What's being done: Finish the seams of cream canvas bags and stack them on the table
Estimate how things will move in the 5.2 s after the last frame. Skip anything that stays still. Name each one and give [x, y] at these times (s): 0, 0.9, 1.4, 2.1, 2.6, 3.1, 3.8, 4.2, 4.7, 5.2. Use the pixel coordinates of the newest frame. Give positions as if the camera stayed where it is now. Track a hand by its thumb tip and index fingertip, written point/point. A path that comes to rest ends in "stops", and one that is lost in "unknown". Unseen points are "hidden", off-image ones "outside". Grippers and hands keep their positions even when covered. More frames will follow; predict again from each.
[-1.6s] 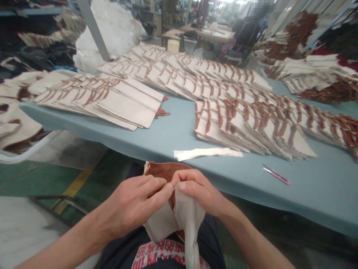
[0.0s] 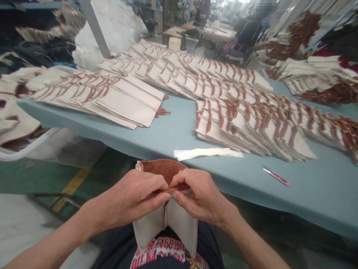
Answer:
cream canvas bag with brown lining: [167, 209] [167, 211] [167, 213] [163, 212] [162, 211] [163, 213] [165, 215] [164, 214] stops
left hand: [167, 193]/[158, 202] [165, 195]/[155, 205] [164, 200]/[161, 209] [168, 193]/[161, 201] [167, 197]/[160, 206] [169, 203]/[160, 209] [163, 206]/[159, 213] [167, 203]/[158, 213] [172, 193]/[161, 201] [170, 187]/[159, 196]
right hand: [172, 191]/[172, 194] [168, 185]/[185, 201] [164, 198]/[182, 206] [162, 193]/[178, 197] [162, 197]/[178, 203] [168, 201]/[177, 207] [166, 197]/[183, 209] [162, 204]/[183, 211] [171, 193]/[180, 212] [178, 192]/[176, 200]

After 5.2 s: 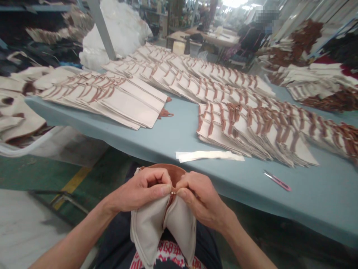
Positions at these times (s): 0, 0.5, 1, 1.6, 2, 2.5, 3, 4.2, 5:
cream canvas bag with brown lining: [165, 213] [167, 216] [166, 216] [164, 217] [166, 216] [163, 213] [158, 210] [175, 222] [168, 223]
left hand: [174, 188]/[161, 195] [177, 195]/[165, 206] [158, 199]/[150, 209] [169, 197]/[155, 211] [162, 195]/[152, 212] [152, 186]/[142, 201] [142, 186]/[136, 196] [180, 193]/[174, 207] [175, 194]/[173, 207]
right hand: [181, 192]/[178, 201] [180, 194]/[183, 204] [171, 199]/[175, 207] [175, 192]/[181, 202] [184, 185]/[182, 197] [191, 185]/[191, 197] [179, 189]/[186, 197] [183, 195]/[189, 200] [175, 199]/[187, 201]

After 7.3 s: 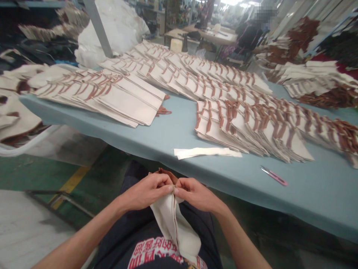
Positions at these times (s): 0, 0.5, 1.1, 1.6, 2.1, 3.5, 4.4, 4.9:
left hand: [177, 187]/[168, 196] [177, 187]/[168, 196] [176, 188]/[168, 196] [176, 187]/[168, 196] [175, 186]/[168, 195] [178, 200]/[165, 205] [171, 197]/[168, 206] [163, 199]/[163, 206]
right hand: [170, 192]/[180, 196] [169, 192]/[179, 196] [169, 193]/[178, 197] [170, 192]/[178, 196] [169, 191]/[178, 196] [169, 200]/[180, 207] stops

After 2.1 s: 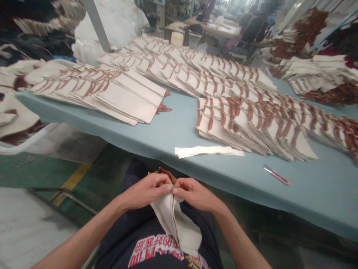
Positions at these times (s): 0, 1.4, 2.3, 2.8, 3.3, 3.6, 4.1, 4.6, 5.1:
left hand: [175, 187]/[168, 195] [178, 202]/[165, 206] [171, 198]/[168, 207] [163, 200]/[163, 207] [166, 195]/[161, 205] [168, 193]/[162, 200] [167, 194]/[164, 202] [171, 197]/[168, 205] [166, 199]/[165, 209]
right hand: [169, 191]/[178, 195] [169, 202]/[180, 208] [172, 198]/[181, 208] [172, 200]/[179, 208] [172, 201]/[179, 205] [173, 197]/[179, 202] [174, 198]/[180, 202] [174, 199]/[179, 205] [173, 202]/[179, 207]

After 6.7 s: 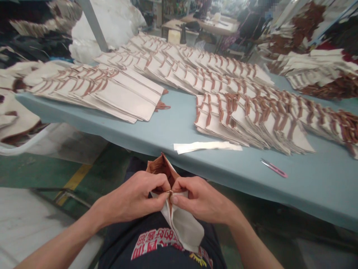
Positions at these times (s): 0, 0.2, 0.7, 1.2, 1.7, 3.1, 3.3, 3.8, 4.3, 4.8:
cream canvas bag with brown lining: [176, 208] [174, 208] [172, 212] [175, 212] [175, 200] [177, 199] [175, 198] [176, 198] [176, 202] [177, 205]
left hand: [164, 194]/[162, 201] [162, 193]/[159, 202] [158, 195]/[158, 203] [159, 192]/[157, 198] [169, 180]/[168, 187] [170, 171]/[169, 179] [170, 173]/[168, 181] [169, 174]/[170, 182] [167, 181]/[167, 187] [167, 186]/[166, 190]
right hand: [172, 198]/[177, 203] [171, 198]/[175, 203] [171, 200]/[177, 205] [173, 198]/[177, 203] [175, 184]/[180, 191] [177, 182]/[180, 185] [175, 177]/[179, 189] [180, 166]/[172, 187] [172, 178]/[180, 192] [171, 185]/[180, 194]

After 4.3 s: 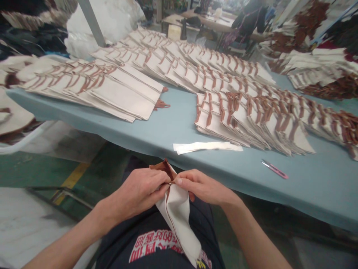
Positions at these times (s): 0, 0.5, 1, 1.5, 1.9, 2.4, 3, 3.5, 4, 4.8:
cream canvas bag with brown lining: [176, 205] [176, 208] [175, 207] [175, 205] [182, 204] [186, 210] [185, 207] [184, 204] [181, 204] [179, 202]
left hand: [166, 184]/[166, 189] [165, 188]/[165, 192] [168, 186]/[164, 195] [168, 192]/[177, 186] [173, 188]/[184, 174] [169, 191]/[182, 178] [177, 194]/[177, 204] [181, 181]/[164, 196] [171, 189]/[164, 198] [170, 189]/[162, 197]
right hand: [171, 181]/[179, 195] [170, 187]/[179, 197] [172, 183]/[180, 196] [176, 181]/[182, 194] [181, 168]/[183, 185] [186, 177]/[193, 189] [184, 188]/[196, 194] [179, 186]/[193, 193] [182, 185]/[194, 193] [178, 182]/[188, 191]

